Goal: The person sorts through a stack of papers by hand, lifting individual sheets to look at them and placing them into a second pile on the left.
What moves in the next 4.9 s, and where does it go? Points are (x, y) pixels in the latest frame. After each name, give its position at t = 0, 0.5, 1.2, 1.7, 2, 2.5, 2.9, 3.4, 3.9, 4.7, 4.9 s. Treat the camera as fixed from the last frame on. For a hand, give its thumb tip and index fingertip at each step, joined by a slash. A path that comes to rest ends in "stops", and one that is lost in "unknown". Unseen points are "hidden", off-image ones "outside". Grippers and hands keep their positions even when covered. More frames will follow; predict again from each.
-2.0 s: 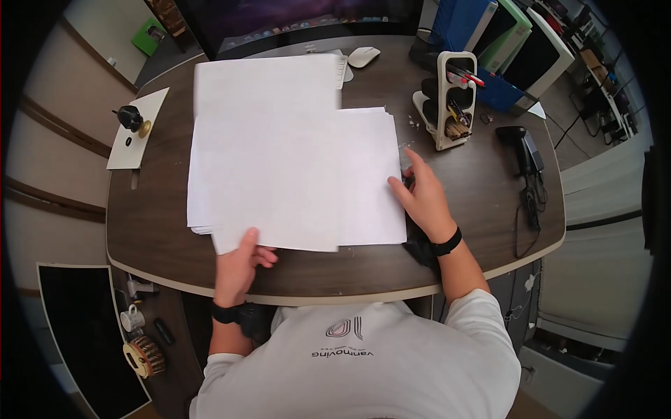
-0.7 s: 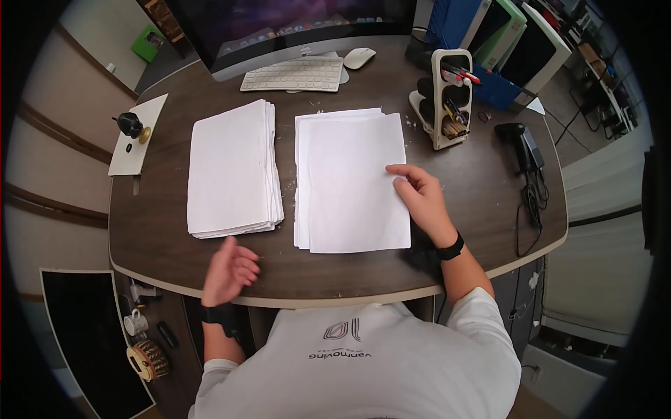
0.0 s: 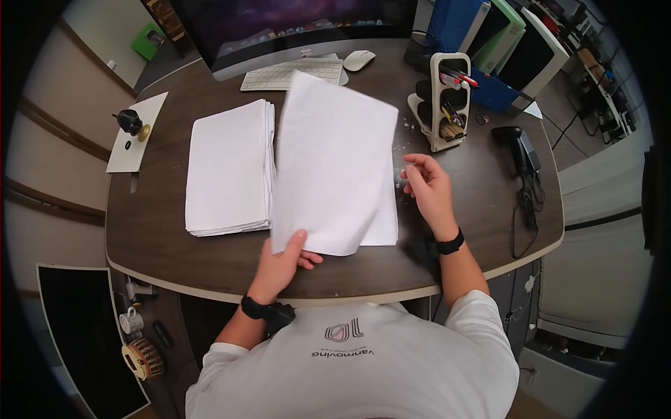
white paper sheet: (330, 168) (211, 161) (225, 165) (229, 166) (229, 166) hidden hidden hidden hidden hidden hidden
white paper sheet: (382, 220) (382, 220) (353, 179) (353, 180) (348, 182) (217, 149) (223, 163) (228, 163) (225, 168) (225, 168) hidden
white paper sheet: hidden hidden hidden hidden hidden (349, 182) (349, 182) (349, 182) (355, 180) (290, 156) (216, 156)
left hand: (307, 233)/(310, 231) (200, 211)/(207, 213) (205, 210)/(216, 218) (314, 243)/(340, 260) (321, 232)/(333, 233) (206, 216)/(209, 213) (205, 211)/(209, 214) (203, 213)/(207, 217) (211, 234)/(225, 255) (273, 219)/(276, 210) (211, 216)/(214, 211)
right hand: (410, 166)/(405, 160) (382, 198)/(394, 160) (397, 184)/(401, 157) (398, 181)/(387, 172) (396, 183)/(387, 174) (382, 202)/(394, 166) (385, 202)/(392, 170) (386, 200)/(392, 175) (400, 184)/(393, 169) (397, 178)/(396, 161) (381, 198)/(393, 166)

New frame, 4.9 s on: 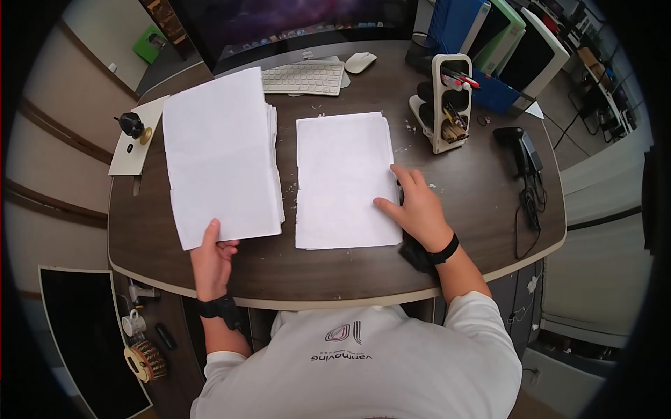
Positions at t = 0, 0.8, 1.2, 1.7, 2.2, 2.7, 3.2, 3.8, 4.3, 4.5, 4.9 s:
white paper sheet: (218, 159) (224, 168) (228, 168) (232, 170) (232, 170) hidden hidden hidden hidden hidden hidden
white paper sheet: (346, 182) (352, 182) (357, 180) (352, 181) (324, 174) (219, 164) (228, 168) (231, 168) (233, 171) (233, 171) hidden
white paper sheet: hidden hidden hidden hidden (388, 213) (388, 213) (358, 182) (359, 183) (357, 182) (353, 183) (271, 159)
left hand: (214, 220)/(217, 214) (210, 212)/(211, 209) (209, 213)/(214, 213) (314, 239)/(340, 250) (295, 241)/(298, 232) (206, 217)/(208, 214) (213, 217)/(215, 216) (212, 215)/(216, 216) (322, 244)/(343, 259) (335, 232)/(348, 235) (260, 234)/(271, 237)
right hand: (383, 200)/(395, 168) (393, 203)/(397, 168) (400, 195)/(399, 168) (398, 190)/(387, 174) (401, 179)/(407, 157) (389, 204)/(400, 163) (396, 196)/(402, 162) (398, 195)/(399, 170) (398, 190)/(384, 179) (394, 196)/(382, 185) (398, 186)/(403, 163)

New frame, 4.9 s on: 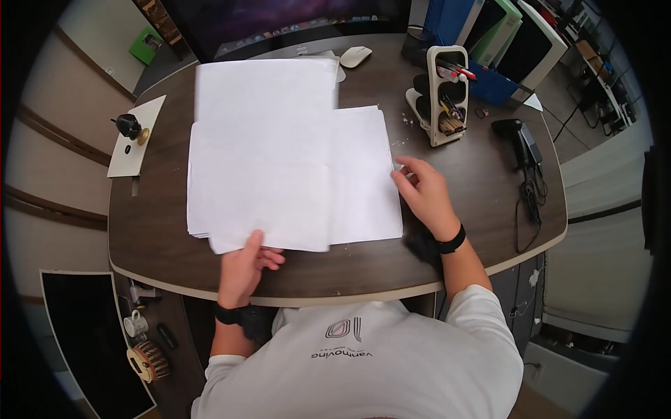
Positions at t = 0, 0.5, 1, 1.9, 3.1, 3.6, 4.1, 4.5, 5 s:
white paper sheet: (266, 155) (225, 168) (228, 168) (228, 168) hidden hidden hidden hidden hidden
white paper sheet: (359, 176) (359, 176) (352, 173) (276, 157) (227, 166) (227, 166) hidden hidden hidden
white paper sheet: hidden hidden hidden (360, 175) (350, 172) (330, 163) (209, 159) (226, 166) (229, 166)
paper sheet with colored drawing: hidden hidden hidden hidden hidden (382, 202) (382, 202) (355, 171) (357, 168)
left hand: (257, 231)/(268, 233) (216, 215)/(222, 220) (209, 227)/(239, 244) (258, 226)/(269, 225) (307, 245)/(327, 263) (303, 228)/(313, 232) (205, 221)/(215, 222) (213, 217)/(221, 223) (279, 242)/(305, 255)
right hand: (395, 180)/(400, 156) (388, 197)/(391, 163) (391, 186)/(384, 171) (391, 182)/(397, 158) (388, 183)/(380, 173) (400, 171)/(399, 157) (384, 196)/(393, 159) (392, 194)/(392, 162) (396, 186)/(383, 164)

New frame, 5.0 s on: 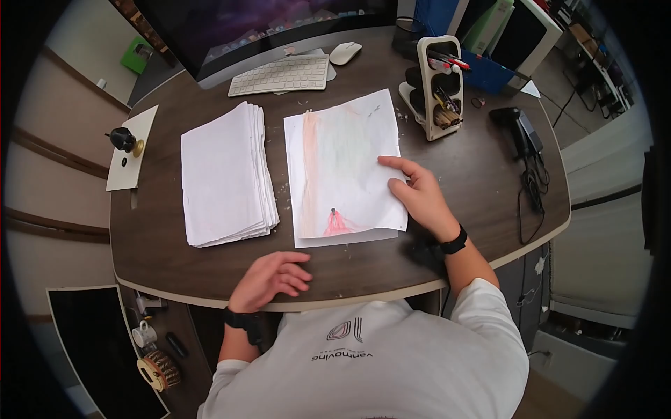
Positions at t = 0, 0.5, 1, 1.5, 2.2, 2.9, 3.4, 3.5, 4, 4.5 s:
paper sheet with colored drawing: (351, 169) (339, 168) (211, 171) (223, 173) (224, 173) hidden hidden hidden hidden hidden
white sheet with small handwritten note: hidden hidden (340, 177) (348, 170) (340, 152) (193, 162) (222, 172) stops
left hand: (277, 248)/(305, 259) (318, 226)/(324, 224) (206, 228)/(210, 224) (209, 223)/(217, 225) (232, 247)/(263, 261) (179, 218)/(184, 219) (189, 220)/(186, 224) (180, 223)/(173, 225) (307, 245)/(303, 227) (308, 239)/(302, 221)
right hand: (392, 185)/(379, 163) (397, 173)/(389, 149) (380, 199)/(387, 163) (389, 182)/(393, 156) (389, 173)/(387, 156) (371, 217)/(367, 188) (374, 224)/(369, 197) (373, 214)/(373, 189) (387, 185)/(394, 153) (400, 180)/(399, 165)

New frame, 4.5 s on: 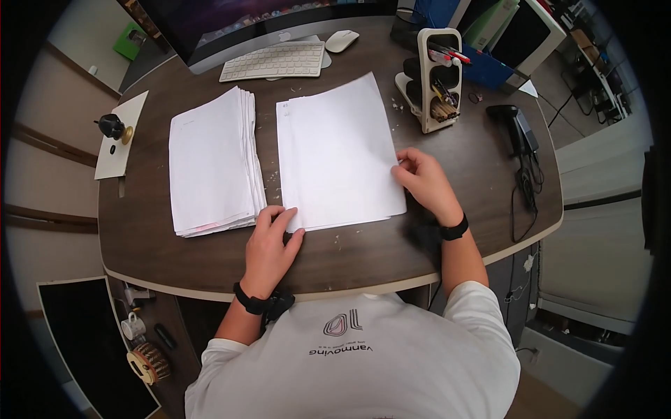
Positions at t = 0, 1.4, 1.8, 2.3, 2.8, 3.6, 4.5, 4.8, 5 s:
white paper sheet: (339, 156) (207, 161) (211, 161) (211, 161) (211, 161) hidden hidden hidden hidden
white sheet with yellow writing: hidden (335, 161) (328, 160) (336, 154) (339, 125) (196, 156) (208, 162) hidden hidden
white paper sheet: hidden hidden hidden hidden (343, 212) (343, 212) (326, 155) (231, 131) (186, 152)
left hand: (297, 231)/(292, 212) (187, 213)/(208, 223) (300, 240)/(296, 221) (300, 237)/(297, 217) (309, 240)/(312, 222) (189, 209)/(196, 213) (303, 214)/(318, 215) (236, 219)/(245, 213) (190, 216)/(199, 213)
right hand: (393, 172)/(393, 156) (377, 187)/(388, 154) (376, 190)/(388, 155) (387, 170)/(391, 160) (393, 158)/(389, 150) (379, 195)/(388, 157) (383, 175)/(373, 167) (380, 186)/(395, 152) (381, 194)/(388, 159)

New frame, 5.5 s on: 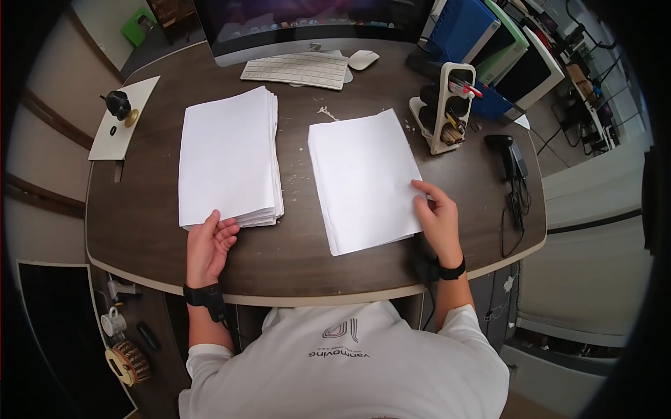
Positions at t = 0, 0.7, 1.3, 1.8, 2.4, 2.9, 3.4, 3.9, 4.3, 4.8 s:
thick stack of white paper: (233, 160) (233, 160) (237, 162) (277, 173) (293, 176) (303, 182) (309, 198) (313, 199) (327, 201) (343, 141)
white paper sheet: (368, 181) (224, 147) (237, 155) (275, 167) hidden hidden hidden hidden hidden hidden
white paper sheet: hidden (357, 174) (357, 176) (317, 132) (284, 172) (295, 176) (301, 194) (304, 197) (322, 207) (344, 170)
left hand: (212, 209)/(221, 215) (144, 180)/(154, 170) (195, 141)/(189, 118) (227, 154)/(220, 128) (236, 149)/(240, 134) (264, 181)/(251, 154) (270, 183)/(267, 167) (275, 180)/(264, 158) (285, 204)/(277, 165) (268, 210)/(237, 158)
right hand: (417, 202)/(414, 186) (264, 172)/(267, 143) (331, 218)/(350, 182) (330, 193)/(339, 169) (328, 174)/(357, 146) (334, 192)/(352, 162) (341, 197)/(358, 182) (342, 204)/(356, 187) (350, 213)/(364, 188) (377, 197)/(392, 167)

